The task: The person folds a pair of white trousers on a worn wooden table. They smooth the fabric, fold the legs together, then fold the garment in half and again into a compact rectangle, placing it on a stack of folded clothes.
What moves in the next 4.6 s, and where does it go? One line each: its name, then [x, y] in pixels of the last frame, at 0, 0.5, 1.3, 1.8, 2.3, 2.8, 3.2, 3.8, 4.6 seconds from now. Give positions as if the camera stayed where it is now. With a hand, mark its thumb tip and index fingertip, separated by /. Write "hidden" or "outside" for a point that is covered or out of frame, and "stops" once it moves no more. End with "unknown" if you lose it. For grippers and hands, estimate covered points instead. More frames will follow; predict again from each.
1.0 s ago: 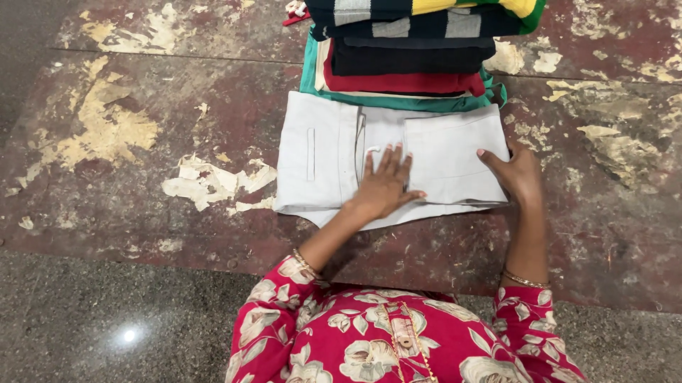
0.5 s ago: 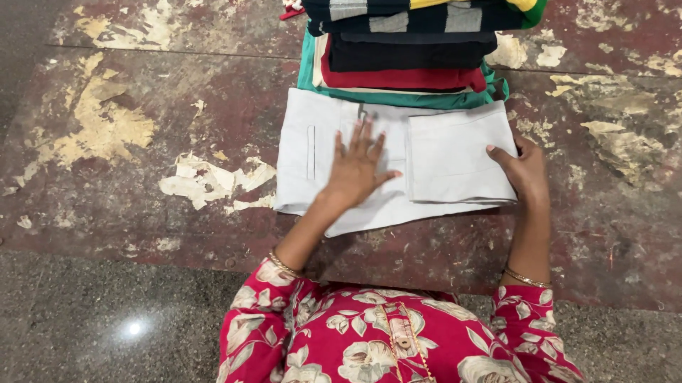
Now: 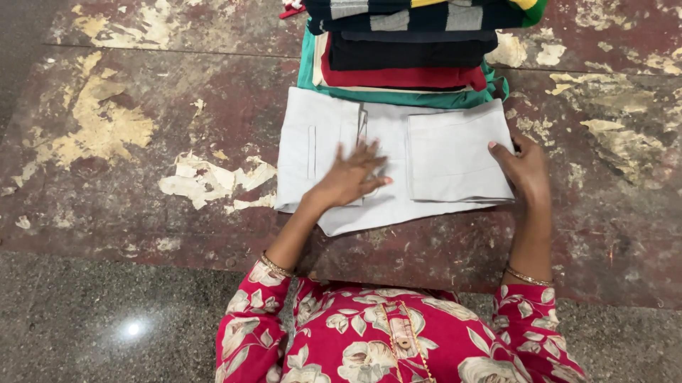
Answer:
left hand: [386, 182]/[380, 154] [359, 146]/[337, 109] [328, 168]/[328, 130] [343, 166]/[336, 155] [342, 169]/[336, 156] [335, 161]/[323, 153] [339, 164]/[330, 155] [340, 163]/[332, 157] [347, 166]/[338, 157]
right hand: [493, 147]/[500, 140] [465, 138]/[473, 114] [369, 143]/[372, 136] [359, 159]/[363, 147] [356, 164]/[361, 152] [356, 148]/[359, 141] [361, 150]/[353, 143] [358, 161]/[348, 149] [361, 172]/[351, 153]

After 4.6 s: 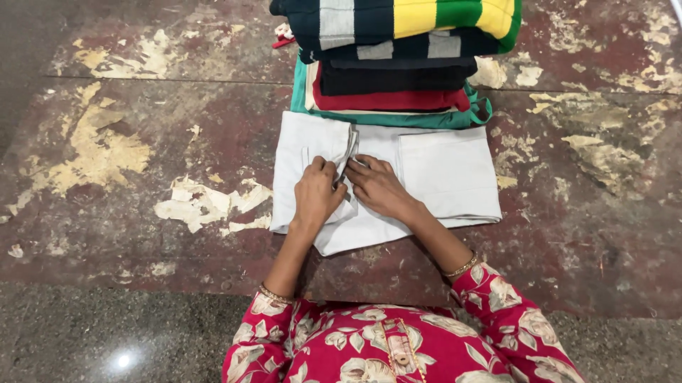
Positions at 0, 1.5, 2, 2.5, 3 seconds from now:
white trousers: [384, 181] [324, 176] [321, 126] outside outside
left hand: [342, 183]/[334, 174] [285, 160]/[282, 159] [274, 142]/[255, 88] outside outside
right hand: [356, 188]/[346, 170] [359, 158]/[375, 127] [394, 123]/[419, 66] outside outside

